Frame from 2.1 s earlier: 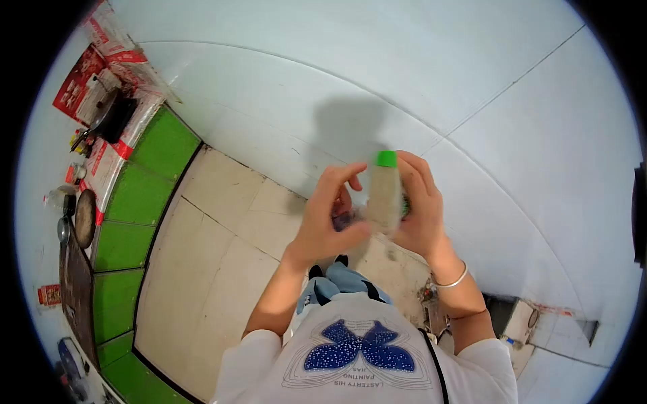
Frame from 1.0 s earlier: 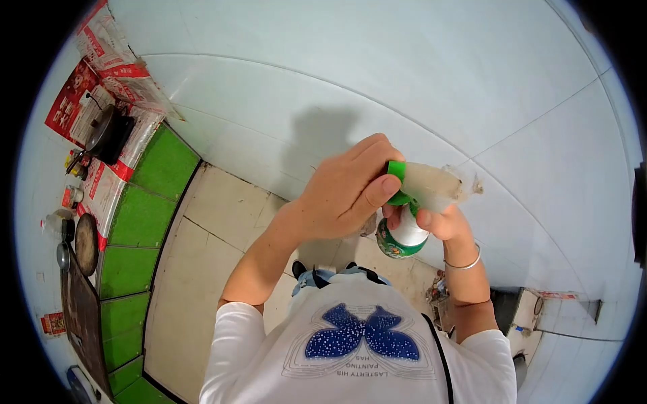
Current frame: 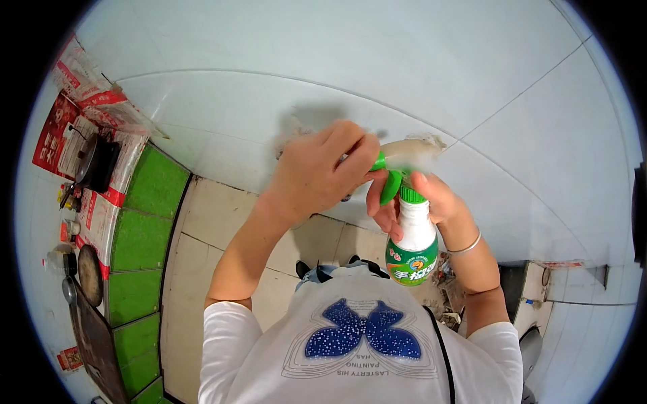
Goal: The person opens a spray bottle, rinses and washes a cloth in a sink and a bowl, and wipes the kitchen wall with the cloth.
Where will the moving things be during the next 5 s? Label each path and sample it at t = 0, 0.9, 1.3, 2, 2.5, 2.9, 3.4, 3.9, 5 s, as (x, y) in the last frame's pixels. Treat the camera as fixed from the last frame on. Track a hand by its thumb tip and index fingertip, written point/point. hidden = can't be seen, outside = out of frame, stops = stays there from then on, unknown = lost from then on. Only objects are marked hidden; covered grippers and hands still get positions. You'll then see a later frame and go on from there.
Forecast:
green and white spray bottle: (412, 217) (369, 218) (365, 219) (480, 184) (493, 189) (495, 194) (491, 205) (479, 222) (487, 218)
grey and blue cloth: (295, 136) (314, 209) (324, 248) (315, 246) (307, 242) (307, 239) (304, 244) (297, 257) (434, 201)
left hand: (377, 170)/(371, 143) (363, 210)/(356, 176) (345, 199)/(344, 181) (295, 194)/(313, 201) (288, 192)/(304, 200) (291, 192)/(305, 201) (286, 197)/(301, 205) (281, 208)/(294, 218) (462, 226)/(479, 186)
right hand: (412, 170)/(373, 206) (370, 239)/(353, 209) (361, 235)/(348, 199) (507, 142)/(500, 127) (517, 149)/(516, 139) (517, 151)/(515, 139) (509, 161)/(511, 154) (500, 178)/(499, 171) (492, 212)/(490, 194)

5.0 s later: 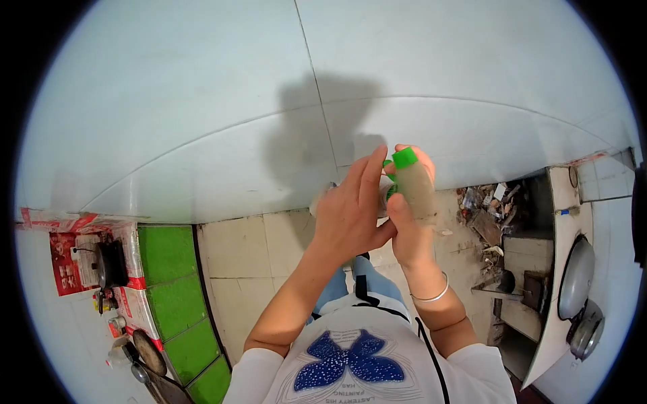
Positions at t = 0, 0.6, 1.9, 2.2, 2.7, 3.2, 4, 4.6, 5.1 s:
green and white spray bottle: (406, 190) (352, 174) (293, 201) (298, 221) (286, 247) (303, 248) (288, 202) (270, 199) (255, 172)
grey and blue cloth: (322, 200) hidden (294, 150) (292, 173) (293, 197) (293, 207) (296, 237) (281, 233) (279, 210)
left hand: (390, 204)/(379, 147) (371, 192)/(354, 154) (324, 215)/(308, 180) (308, 249)/(309, 219) (300, 275)/(308, 255) (306, 278)/(309, 249) (302, 210)/(277, 165) (288, 208)/(253, 166) (274, 173)/(245, 142)
right hand: (386, 193)/(392, 156) (347, 213)/(360, 146) (296, 217)/(282, 180) (302, 237)/(281, 221) (311, 250)/(285, 226) (309, 269)/(289, 238) (288, 225)/(280, 163) (272, 217)/(272, 166) (269, 195)/(269, 144)

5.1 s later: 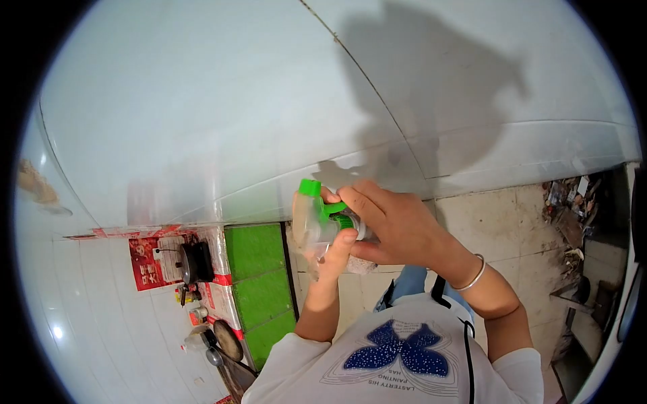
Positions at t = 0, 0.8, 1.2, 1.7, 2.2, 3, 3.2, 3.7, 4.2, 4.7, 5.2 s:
green and white spray bottle: (336, 222) (326, 241) (310, 249) (284, 243) (284, 241) (349, 267) (319, 289) (260, 279) (218, 259) (212, 258) (228, 245)
grey and blue cloth: (361, 265) (353, 283) (332, 290) (303, 281) (302, 277) (349, 308) (318, 321) (253, 298) (215, 266) stops
left hand: (354, 232)/(322, 189) (333, 243)/(309, 208) (314, 257)/(285, 218) (284, 253)/(255, 211) (288, 248)/(266, 214) (365, 281)/(355, 248) (336, 301)/(325, 277) (239, 268)/(231, 251) (209, 240)/(207, 230) stops
right hand: (352, 239)/(347, 191) (344, 258)/(329, 223) (317, 264)/(296, 226) (288, 254)/(271, 220) (282, 258)/(271, 218) (360, 279)/(365, 256) (325, 294)/(328, 279) (249, 269)/(257, 262) (209, 243)/(221, 233) (205, 241)/(213, 233) (216, 227)/(230, 215)

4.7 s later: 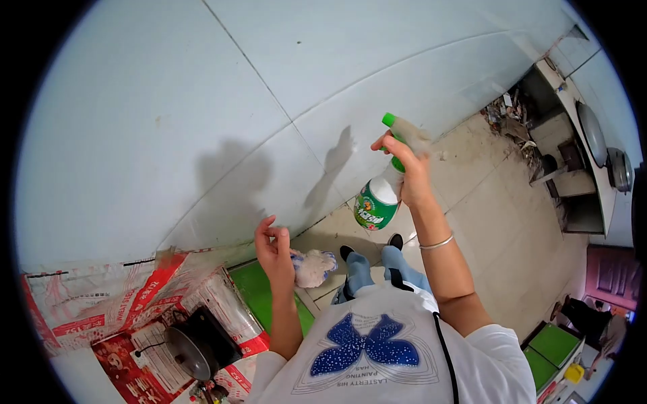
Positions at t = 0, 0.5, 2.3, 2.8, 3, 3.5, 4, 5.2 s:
green and white spray bottle: (384, 188) (399, 154) (476, 178) (525, 266) (520, 307) (499, 385) outside outside
grey and blue cloth: (313, 268) (309, 265) (388, 244) (459, 259) (429, 254) (461, 263) (518, 337) outside
left hand: (283, 227)/(272, 215) (274, 231)/(262, 219) (393, 198)/(386, 181) (473, 236)/(475, 226) (455, 220)/(451, 218) (474, 244)/(478, 252) (532, 326)/(529, 333) outside
right hand: (388, 138)/(383, 132) (399, 108)/(399, 100) (471, 152)/(477, 142) (536, 246)/(543, 242) (533, 293)/(541, 292) (517, 381)/(515, 383) outside outside

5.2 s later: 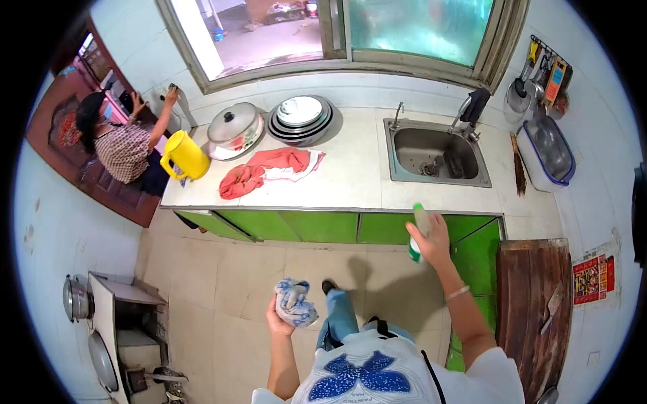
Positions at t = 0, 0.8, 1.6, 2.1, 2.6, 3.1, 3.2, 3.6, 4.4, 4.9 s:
green and white spray bottle: (420, 235) (359, 153) (365, 160) stops
grey and blue cloth: (294, 302) (274, 203) (347, 178) (425, 166) (431, 156) (441, 149) (441, 150) (442, 150) (436, 148) (435, 145)
left hand: (274, 292)/(288, 284) (264, 195)/(274, 194) (342, 165)/(349, 170) (392, 162)/(395, 163) (424, 148)/(429, 152) (434, 140)/(440, 144) (435, 140)/(440, 144) (435, 138)/(441, 143) (434, 141)/(434, 147) (438, 143)/(436, 145)
right hand: (409, 225)/(418, 213) (354, 142)/(360, 141) (370, 170)/(357, 174) (431, 156)/(424, 161) (476, 132)/(481, 139) (476, 138)/(477, 140) (475, 137)/(476, 140) (475, 135)/(477, 140) (477, 136)/(479, 143) (455, 142)/(449, 148)

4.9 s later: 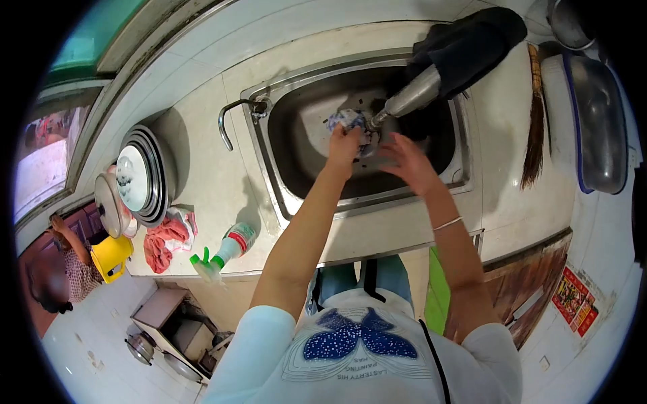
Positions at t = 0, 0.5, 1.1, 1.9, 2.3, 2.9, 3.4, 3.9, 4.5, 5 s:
grey and blue cloth: (353, 131) (361, 117) (365, 119) (363, 130) (363, 128) (368, 137) (347, 162) (365, 173) (375, 149) (371, 168)
left hand: (360, 127)/(358, 125) (365, 116)/(353, 116) (355, 111)/(368, 122) (363, 125)/(353, 120) (372, 136)/(365, 135) (347, 124)/(343, 133) (357, 158)/(344, 157) (363, 166)/(346, 163) (345, 148)/(353, 147) (358, 158)/(360, 150)
right hand: (398, 130)/(387, 132) (375, 128)/(363, 124) (371, 111)/(360, 105) (368, 102)/(343, 116) (373, 117)/(368, 124) (384, 118)/(387, 118) (406, 149)/(404, 140) (412, 168)/(410, 136) (374, 165)/(385, 133) (382, 188)/(380, 146)

